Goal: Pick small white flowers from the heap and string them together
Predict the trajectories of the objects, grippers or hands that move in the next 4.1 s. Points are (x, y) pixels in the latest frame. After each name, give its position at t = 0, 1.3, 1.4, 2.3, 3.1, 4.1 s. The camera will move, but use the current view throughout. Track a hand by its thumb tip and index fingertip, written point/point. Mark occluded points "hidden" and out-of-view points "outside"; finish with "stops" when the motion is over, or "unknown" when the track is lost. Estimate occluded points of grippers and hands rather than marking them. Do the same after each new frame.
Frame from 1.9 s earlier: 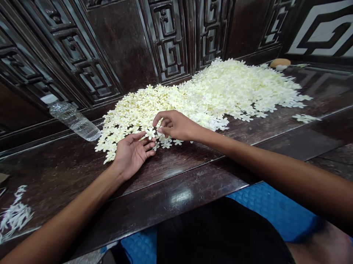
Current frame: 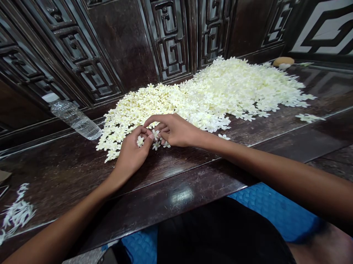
small white flower: (156, 135) hidden hidden (151, 128) stops
left hand: (153, 137)/(153, 137) (140, 121)/(156, 126) (139, 121)/(156, 125) (152, 130)/(150, 129) (154, 131)/(157, 134) (153, 130)/(155, 135)
right hand: (163, 139)/(145, 131) (153, 137)/(150, 139) (155, 137)/(151, 139) (154, 127)/(156, 127) (148, 125)/(156, 133) (152, 125)/(159, 132)

